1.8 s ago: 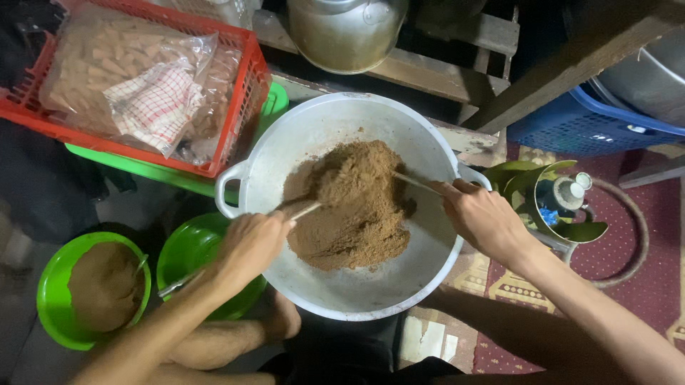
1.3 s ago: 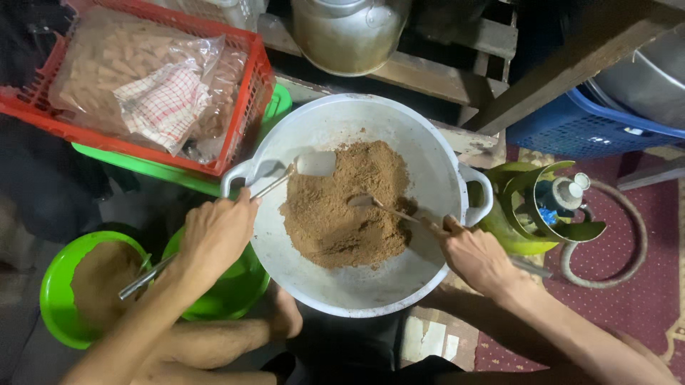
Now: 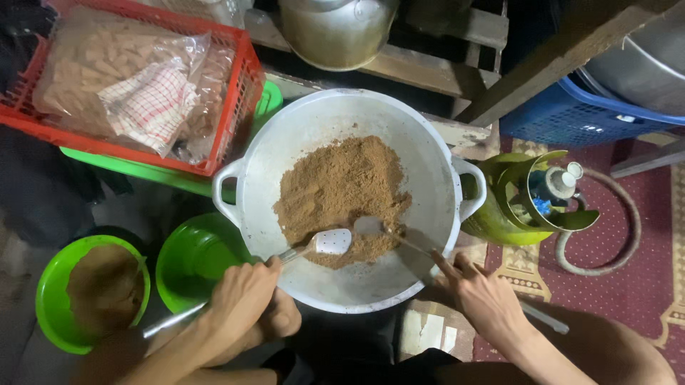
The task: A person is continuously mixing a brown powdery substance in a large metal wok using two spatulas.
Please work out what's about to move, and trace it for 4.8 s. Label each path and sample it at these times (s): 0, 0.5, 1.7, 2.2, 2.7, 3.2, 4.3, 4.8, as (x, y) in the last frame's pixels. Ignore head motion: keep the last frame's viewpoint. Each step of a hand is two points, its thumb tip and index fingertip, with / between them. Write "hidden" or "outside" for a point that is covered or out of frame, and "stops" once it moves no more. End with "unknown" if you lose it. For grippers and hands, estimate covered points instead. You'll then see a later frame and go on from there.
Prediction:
slotted metal spatula: (270, 265) (268, 237) (261, 208) (238, 183) (283, 172) (286, 188) (284, 236) (269, 232)
long solid metal spatula: (439, 258) (436, 216) (432, 221) (467, 197) (425, 209) (424, 215) (407, 160) (447, 166)
left hand: (261, 277)/(272, 256) (273, 244)/(269, 242) (282, 203)/(272, 221) (251, 186)/(239, 195) (292, 176)/(285, 186) (294, 181)/(288, 192) (308, 235)/(294, 250) (263, 240)/(270, 232)
right hand: (473, 279)/(437, 253) (455, 231)/(437, 213) (423, 223)/(432, 232) (483, 213)/(478, 213) (418, 216)/(430, 226) (440, 223)/(425, 218) (418, 167)/(423, 172) (459, 171)/(442, 166)

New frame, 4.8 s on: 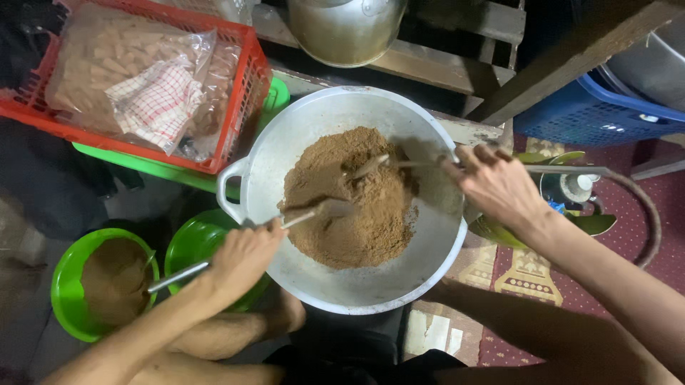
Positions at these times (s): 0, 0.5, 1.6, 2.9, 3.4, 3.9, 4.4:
slotted metal spatula: (273, 229) (248, 209) (228, 212) (243, 214) (271, 241) (283, 231) (239, 195)
long solid metal spatula: (455, 164) (441, 210) (473, 185) (466, 160) (424, 165) (436, 188) (473, 170)
left hand: (266, 237)/(274, 228) (260, 201)/(252, 211) (236, 207)/(231, 220) (248, 221)/(244, 216) (276, 238)/(268, 250) (296, 229)/(282, 248) (248, 201)/(237, 208)
right hand: (468, 169)/(450, 164) (435, 218)/(440, 219) (467, 185)/(467, 198) (480, 174)/(449, 151) (431, 177)/(437, 183) (430, 196)/(426, 194) (491, 191)/(487, 193)

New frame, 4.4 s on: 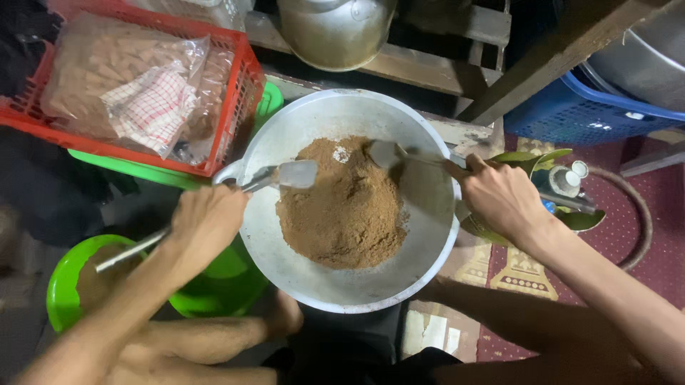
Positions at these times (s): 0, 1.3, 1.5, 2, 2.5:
slotted metal spatula: (233, 196) (228, 206) (221, 224) (284, 228) (275, 223)
long solid metal spatula: (462, 168) (451, 188) (470, 199) (430, 211) (443, 206)
left hand: (243, 201)/(232, 209) (229, 207)/(228, 210) (213, 223)/(222, 233) (297, 233)/(287, 234) (287, 229)/(277, 227)
right hand: (480, 187)/(476, 189) (478, 206)/(448, 184) (487, 199)/(483, 210) (421, 218)/(419, 218) (452, 217)/(435, 203)

